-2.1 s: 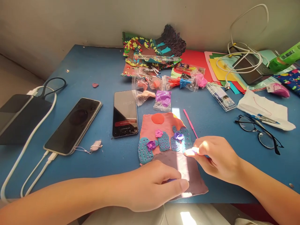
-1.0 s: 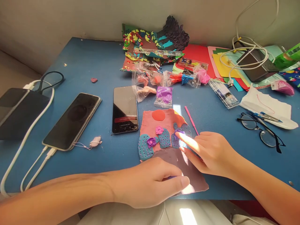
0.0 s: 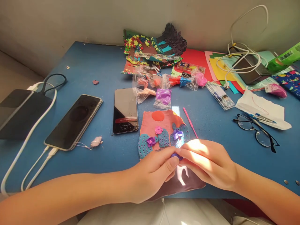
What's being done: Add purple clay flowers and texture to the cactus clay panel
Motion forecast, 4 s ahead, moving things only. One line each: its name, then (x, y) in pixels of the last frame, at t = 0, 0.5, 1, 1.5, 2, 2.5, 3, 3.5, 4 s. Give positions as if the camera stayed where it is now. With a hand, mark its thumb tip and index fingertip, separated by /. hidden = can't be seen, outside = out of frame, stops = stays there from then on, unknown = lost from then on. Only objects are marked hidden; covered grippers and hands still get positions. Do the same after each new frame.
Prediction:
lump of purple clay: (176, 156) (174, 161) (174, 172) stops
left hand: (180, 155)/(175, 173) (180, 163)/(166, 177) (184, 173)/(163, 185) (185, 172)/(165, 186) (184, 173)/(164, 186) stops
right hand: (184, 158)/(175, 153) (214, 157)/(203, 165) (192, 133)/(187, 133) (197, 131)/(191, 133) (194, 131)/(194, 134) (191, 137)/(199, 142) (191, 142)/(203, 151) (190, 157)/(185, 142) (184, 155)/(180, 141)

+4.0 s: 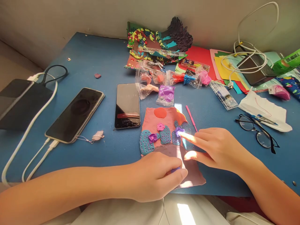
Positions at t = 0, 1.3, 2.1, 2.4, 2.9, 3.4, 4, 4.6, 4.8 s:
lump of purple clay: (175, 169) hidden hidden (138, 132) (182, 158) hidden hidden (176, 168) (174, 170)
left hand: (184, 170)/(167, 183) (172, 185)/(165, 194) (34, 113)/(43, 101) (142, 131)/(147, 126) (195, 166)/(197, 174) (192, 169)/(181, 187) (186, 164)/(175, 180) (189, 174)/(175, 183) (184, 177)/(178, 185)
right hand: (187, 152)/(182, 138) (189, 145)/(193, 148) (188, 143)/(182, 138) (187, 151)/(186, 150) (199, 161)/(190, 165) (194, 169)/(186, 181) (200, 163)/(194, 169) (202, 134)/(190, 131) (201, 132)/(193, 132)

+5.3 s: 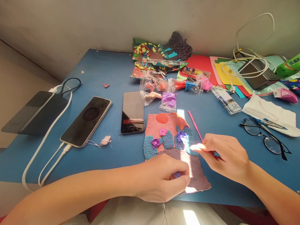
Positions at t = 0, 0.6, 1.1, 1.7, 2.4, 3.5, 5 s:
left hand: (186, 182)/(178, 189) (185, 176)/(167, 188) (55, 114)/(73, 120) (49, 119)/(67, 116) (64, 116)/(81, 116) (34, 137)/(57, 133) (33, 150)/(66, 140)
right hand: (202, 143)/(209, 159) (195, 145)/(200, 151) (192, 148)/(188, 144) (193, 148)/(189, 146) (200, 140)/(190, 138) (197, 141)/(188, 142) (197, 139)/(189, 140)

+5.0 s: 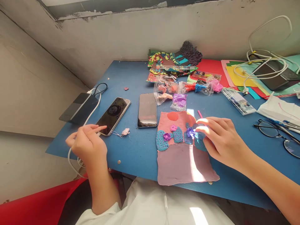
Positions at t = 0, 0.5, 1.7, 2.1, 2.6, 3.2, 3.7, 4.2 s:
left hand: (84, 129)/(100, 127) (83, 130)/(100, 127) (83, 130)/(100, 127) (84, 129)/(100, 128) (84, 129)/(99, 127) (158, 148)/(164, 152) (156, 145)/(162, 148) (156, 145)/(160, 149)
right hand: (205, 133)/(197, 133) (205, 134)/(197, 134) (205, 133)/(197, 134) (205, 133)/(197, 134) (205, 134)/(197, 134) (202, 133)/(195, 132) (199, 134)/(191, 131) (199, 134)/(191, 131)

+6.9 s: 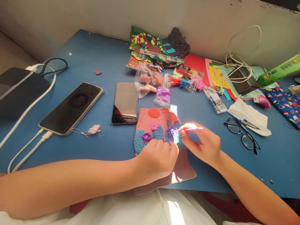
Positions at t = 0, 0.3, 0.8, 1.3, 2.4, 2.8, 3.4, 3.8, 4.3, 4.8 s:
pink clay sculpting tool: (190, 129) (188, 130) (187, 131) (195, 121) (195, 115) (189, 115) stops
lump of purple clay: hidden hidden hidden hidden hidden (179, 156) (177, 158) (176, 150) (169, 146) (177, 161)
left hand: (169, 148)/(171, 148) (169, 147)/(170, 143) (168, 144)/(171, 135) (165, 143)/(171, 133) (177, 172)/(185, 162) (182, 159)/(190, 162) (187, 163)/(184, 167) (181, 144)/(179, 154) (173, 145)/(178, 152) (178, 167)/(183, 168)
right hand: (183, 132)/(182, 134) (182, 132)/(182, 134) (181, 133)/(180, 134) (192, 124)/(191, 125) (201, 131)/(197, 139) (189, 164)/(184, 163) (187, 162)/(182, 167) (189, 153)/(181, 154) (202, 136)/(191, 135) (196, 131)/(190, 137)

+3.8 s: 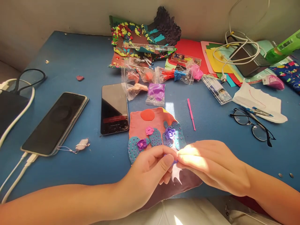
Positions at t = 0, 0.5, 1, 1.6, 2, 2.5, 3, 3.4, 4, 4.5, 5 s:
pink clay sculpting tool: (191, 114) (191, 114) (191, 114) (191, 114) (191, 114) (191, 114) (191, 114) (191, 114) (192, 117) (191, 106) (209, 131)
lump of purple clay: (174, 162) (166, 154) (178, 171) (178, 174) (179, 177) (179, 178) (176, 173) hidden hidden hidden outside
left hand: (179, 155)/(178, 165) (171, 154)/(177, 161) (180, 178)/(186, 178) (181, 181)/(187, 181) (181, 184)/(185, 190) (179, 185)/(185, 189) (176, 179)/(185, 188) (178, 187)/(164, 197) (16, 163)/(49, 159) outside/(21, 149) outside/(25, 146)
right hand: (190, 165)/(180, 167) (205, 142)/(190, 143) (196, 135)/(190, 143) (183, 140)/(180, 145) (176, 133)/(171, 135) (178, 138)/(166, 136) (190, 133)/(174, 132) (188, 119)/(189, 121) (195, 126)/(198, 132) (189, 122)/(192, 122) (191, 113)/(185, 117)

